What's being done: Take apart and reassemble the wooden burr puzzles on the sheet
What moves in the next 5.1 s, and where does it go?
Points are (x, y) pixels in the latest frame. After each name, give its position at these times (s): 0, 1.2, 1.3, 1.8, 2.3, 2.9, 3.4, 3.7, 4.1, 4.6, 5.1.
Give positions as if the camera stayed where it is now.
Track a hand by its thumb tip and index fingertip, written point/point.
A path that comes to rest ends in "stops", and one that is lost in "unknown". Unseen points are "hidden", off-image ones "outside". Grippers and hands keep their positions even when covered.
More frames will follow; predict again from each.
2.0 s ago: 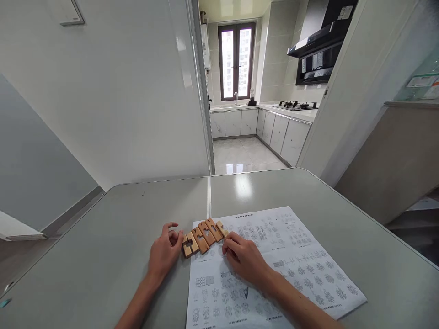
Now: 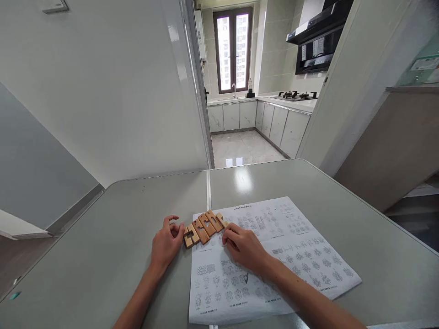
left hand: (182, 224)/(180, 220) (182, 223)/(180, 220) (182, 223)/(180, 220) (182, 223)/(180, 220) (181, 223)/(180, 219) (181, 223)/(180, 220) (181, 223)/(180, 220) (181, 223)/(180, 220) (182, 223)/(180, 220) (203, 234)/(198, 221) (206, 239)/(199, 220)

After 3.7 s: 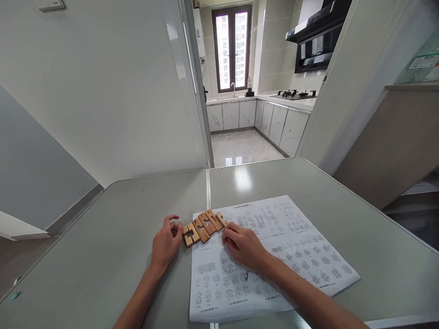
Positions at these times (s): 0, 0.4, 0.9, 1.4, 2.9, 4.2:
dark wooden notched slat: (207, 224) (207, 224) (207, 224) (207, 224) (205, 220) (212, 234)
dark wooden slat with long slot: (215, 220) (215, 220) (215, 220) (215, 220) (215, 220) (222, 237)
left hand: (180, 223)/(179, 220) (181, 222)/(180, 220) (202, 234)/(197, 221) (206, 238)/(198, 219) (222, 240)/(220, 222) (213, 249)/(213, 220)
right hand: (230, 238)/(225, 244) (230, 239)/(225, 245) (229, 238)/(224, 244) (230, 239)/(225, 244) (229, 238)/(225, 243) (239, 258)/(222, 253)

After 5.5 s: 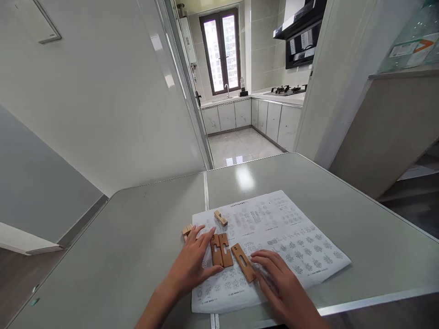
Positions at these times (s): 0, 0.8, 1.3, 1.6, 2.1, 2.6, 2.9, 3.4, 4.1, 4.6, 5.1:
dark wooden notched slat marked 3: (216, 250) (230, 257) (221, 258) (220, 256) (218, 252) (222, 253) (231, 263) (232, 267) (232, 268) (232, 273) (235, 265)
dark wooden slat with long slot: (244, 262) (249, 260) (249, 260) (256, 266) (257, 263) (262, 257) (251, 254) (248, 258) (248, 260) (241, 263) (226, 270)
left hand: (219, 268)/(217, 229) (234, 278)/(231, 235) (224, 276)/(228, 244) (223, 264)/(218, 258) (219, 259)/(213, 265) (221, 261)/(216, 280) (231, 273)/(226, 293) (233, 276)/(223, 296) (233, 276)/(223, 296) (233, 278)/(227, 298) (228, 275)/(241, 266)
right hand: (260, 274)/(251, 264) (257, 276)/(249, 267) (257, 274)/(252, 272) (257, 275)/(259, 274) (257, 267)/(255, 265) (263, 263)/(259, 262) (254, 262)/(245, 252) (250, 269)/(240, 251) (251, 272)/(239, 249) (248, 278)/(236, 249) (236, 291)/(221, 260)

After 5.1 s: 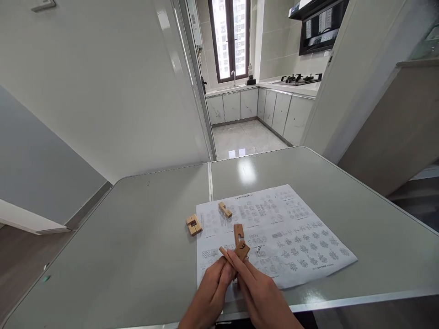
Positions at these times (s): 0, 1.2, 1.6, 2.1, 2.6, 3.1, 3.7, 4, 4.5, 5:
dark wooden notched slat marked 3: (239, 255) (231, 250) (230, 251) (224, 244) (223, 242) (217, 244) (217, 245) (216, 244) (214, 243) (226, 248)
dark wooden notched slat: (239, 237) (239, 237) (239, 237) (239, 237) (240, 242) (244, 244) (235, 250) (237, 253) (236, 252) (233, 259)
dark wooden slat with long slot: (230, 260) (226, 264) (226, 263) (223, 254) (222, 252) (218, 252) (217, 253) (218, 253) (217, 252) (226, 258)
left hand: (233, 264)/(245, 256) (225, 264)/(235, 253) (223, 262)/(232, 251) (220, 258)/(226, 255) (219, 258)/(224, 264) (219, 260)/(223, 270) (220, 262)/(225, 261) (220, 262)/(225, 263) (219, 262)/(224, 267) (228, 269)/(232, 274)
right hand: (239, 279)/(226, 250) (245, 282)/(231, 273) (244, 282)/(231, 273) (246, 257)/(240, 237) (243, 257)/(235, 230) (244, 254)/(249, 230) (242, 259)/(241, 237) (239, 264)/(239, 237) (237, 263)/(236, 236) (231, 275)/(233, 239)

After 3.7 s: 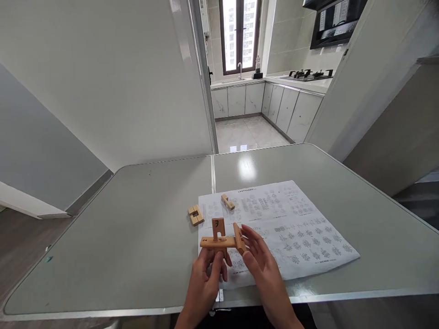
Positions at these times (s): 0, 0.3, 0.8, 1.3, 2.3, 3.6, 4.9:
dark wooden notched slat marked 3: (219, 234) (218, 233) (216, 232) (227, 237) (232, 238) (232, 240) (235, 242)
dark wooden notched slat: (239, 239) (240, 242) (239, 241) (236, 247) (240, 250) (234, 254) (235, 256)
dark wooden slat with long slot: (219, 242) (219, 242) (218, 241) (227, 247) (231, 247) (234, 253) (235, 250)
left hand: (221, 251)/(226, 251) (222, 251)/(226, 252) (221, 250)/(225, 256) (230, 258)/(232, 263) (230, 256)/(216, 232) (234, 263)/(219, 227) (235, 265)/(216, 228)
right hand: (245, 248)/(243, 227) (242, 253)/(241, 228) (239, 252)/(238, 227) (234, 263)/(235, 229) (237, 265)/(239, 233) (233, 267)/(237, 234) (235, 263)/(238, 236)

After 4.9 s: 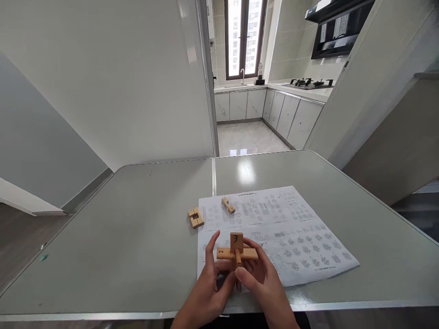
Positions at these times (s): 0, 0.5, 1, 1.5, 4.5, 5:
dark wooden notched slat marked 3: (237, 246) (266, 199) (272, 194) (280, 191) (284, 188) (284, 188)
dark wooden notched slat: (238, 260) (266, 206) (273, 199) (280, 197) (282, 191) (282, 191)
dark wooden slat with long slot: (237, 254) (268, 205) (275, 197) (282, 194) (285, 188) (285, 188)
left hand: (236, 270)/(217, 232) (236, 267)/(223, 233) (235, 267)/(227, 236) (235, 263)/(230, 236) unknown
right hand: (237, 268)/(239, 240) (262, 210)/(273, 195) (268, 202)/(278, 190) (275, 198)/(287, 188) (268, 204)/(265, 206) (263, 207)/(259, 208)

